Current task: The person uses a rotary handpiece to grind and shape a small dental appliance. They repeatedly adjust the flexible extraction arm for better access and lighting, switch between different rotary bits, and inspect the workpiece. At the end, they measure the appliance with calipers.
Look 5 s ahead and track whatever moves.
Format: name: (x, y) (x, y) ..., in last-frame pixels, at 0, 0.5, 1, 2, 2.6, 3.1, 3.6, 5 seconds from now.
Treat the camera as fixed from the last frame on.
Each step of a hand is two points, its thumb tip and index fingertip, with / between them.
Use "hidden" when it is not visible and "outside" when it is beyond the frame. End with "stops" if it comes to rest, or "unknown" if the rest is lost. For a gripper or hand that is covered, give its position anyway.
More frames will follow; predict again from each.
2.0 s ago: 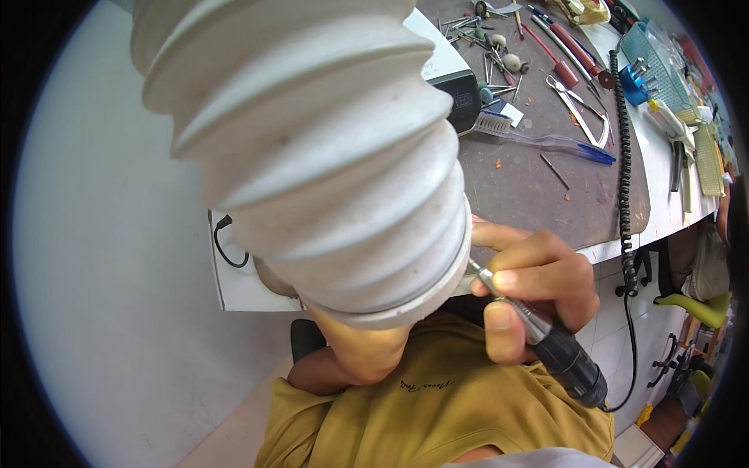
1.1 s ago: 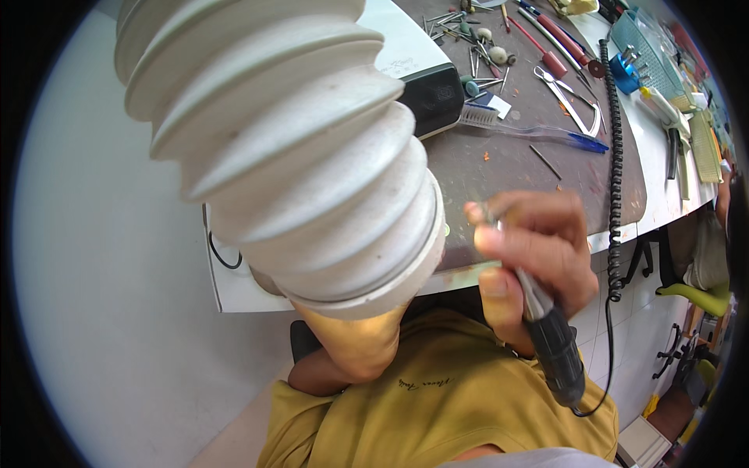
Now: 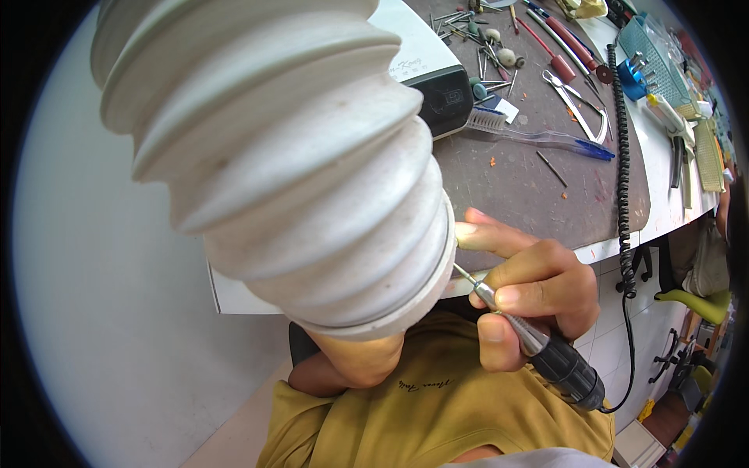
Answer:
black and silver rotary handpiece: (544, 350) (540, 351) (541, 351) (542, 349) (548, 343) (553, 346) (547, 301) (557, 331)
left hand: (400, 266)/(376, 240) (400, 267)/(373, 242) (409, 264)/(382, 237) (394, 260)/(371, 232) (393, 263)/(367, 226) (387, 264)/(370, 231) (419, 256)/(396, 227) (424, 275)/(421, 224)
right hand: (470, 329)/(499, 287) (469, 328)/(496, 283) (468, 325)/(495, 284) (469, 321)/(497, 280) (476, 316)/(503, 279) (487, 321)/(513, 279) (455, 255)/(485, 229) (489, 289)/(524, 256)

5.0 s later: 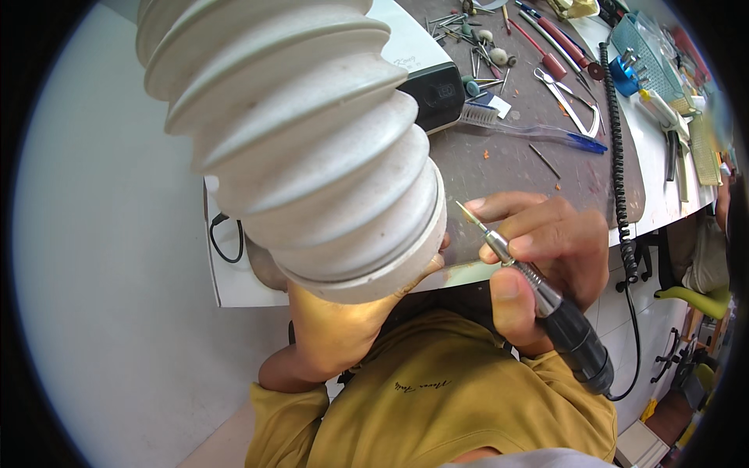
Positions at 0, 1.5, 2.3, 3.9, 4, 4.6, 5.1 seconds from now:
black and silver rotary handpiece: (555, 314) (616, 130) (624, 145) stops
small metal dental bridge: hidden (470, 173) (447, 170) hidden hidden (366, 220) (369, 224)
steel dental calipers: (573, 102) (573, 102) (550, 177) (466, 307) (467, 305) (469, 263) (468, 265)
left hand: (422, 263)/(418, 213) (453, 172)/(454, 137) (435, 189)/(432, 150) (367, 255)/(355, 207) (364, 254)/(356, 211) (346, 228)/(338, 195) (349, 233)/(343, 197)
right hand: (485, 273)/(518, 239) (615, 131)/(628, 118) (601, 170)/(573, 161) (472, 318)/(412, 301) (473, 310)/(413, 301) (514, 161)/(422, 266) (495, 176)/(423, 264)

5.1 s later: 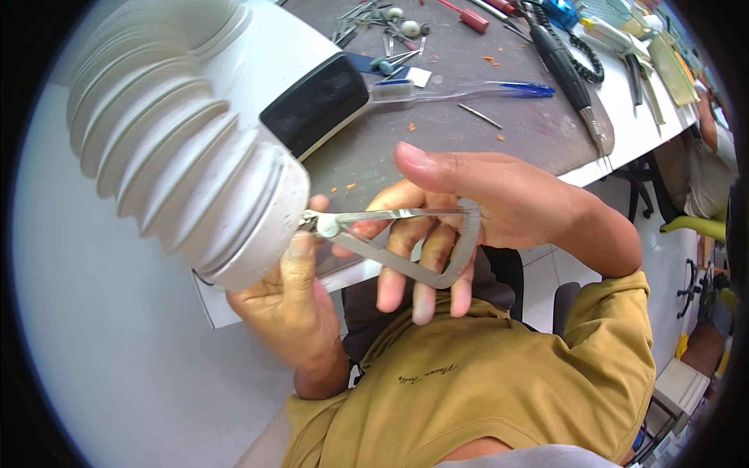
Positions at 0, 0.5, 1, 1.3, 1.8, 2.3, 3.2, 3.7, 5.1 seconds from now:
steel dental calipers: (410, 239) (407, 250) (407, 272) (392, 303) (405, 293) (398, 266) (389, 279) (392, 285) (385, 258)
left hand: (290, 233)/(278, 202) (284, 242)/(272, 205) (278, 246)/(266, 207) (299, 243)/(261, 203) (292, 246)/(260, 206) (270, 237)/(256, 203) (261, 234)/(251, 203) (263, 230)/(247, 203) (248, 244)/(248, 210)
right hand: (390, 144)/(370, 248) (397, 222)/(360, 257) (386, 252)/(344, 279) (380, 316)/(336, 299) (384, 288)/(344, 293) (387, 163)/(337, 260) (379, 274)/(330, 268) (377, 284)/(331, 273) (378, 171)/(332, 254)

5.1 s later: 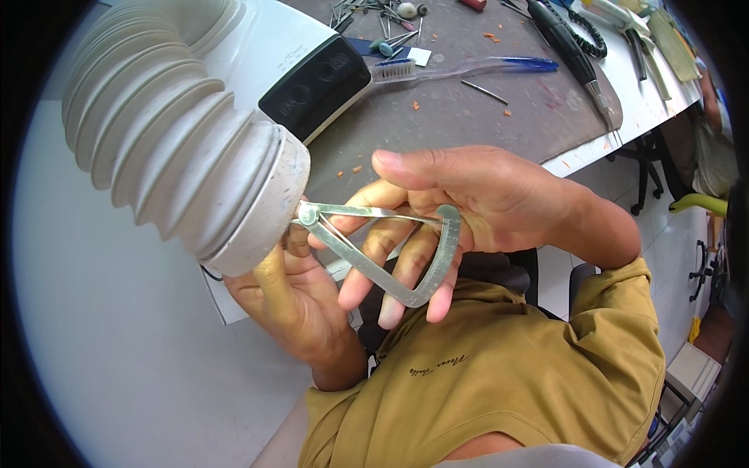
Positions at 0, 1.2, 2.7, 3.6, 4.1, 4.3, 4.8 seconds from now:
steel dental calipers: (392, 243) (423, 188) (457, 144) (427, 177) (428, 180) (423, 182) (417, 184)
left hand: (251, 238)/(250, 204) (287, 211)/(266, 185) (345, 184)/(339, 153) (316, 206)/(310, 171) (325, 205)/(315, 175) (317, 203)/(310, 174) (320, 208)/(312, 180)
right hand: (377, 150)/(337, 243) (431, 219)/(387, 154) (470, 116)/(435, 94) (411, 226)/(432, 154) (410, 230)/(428, 157) (405, 227)/(414, 151) (447, 217)/(367, 87)

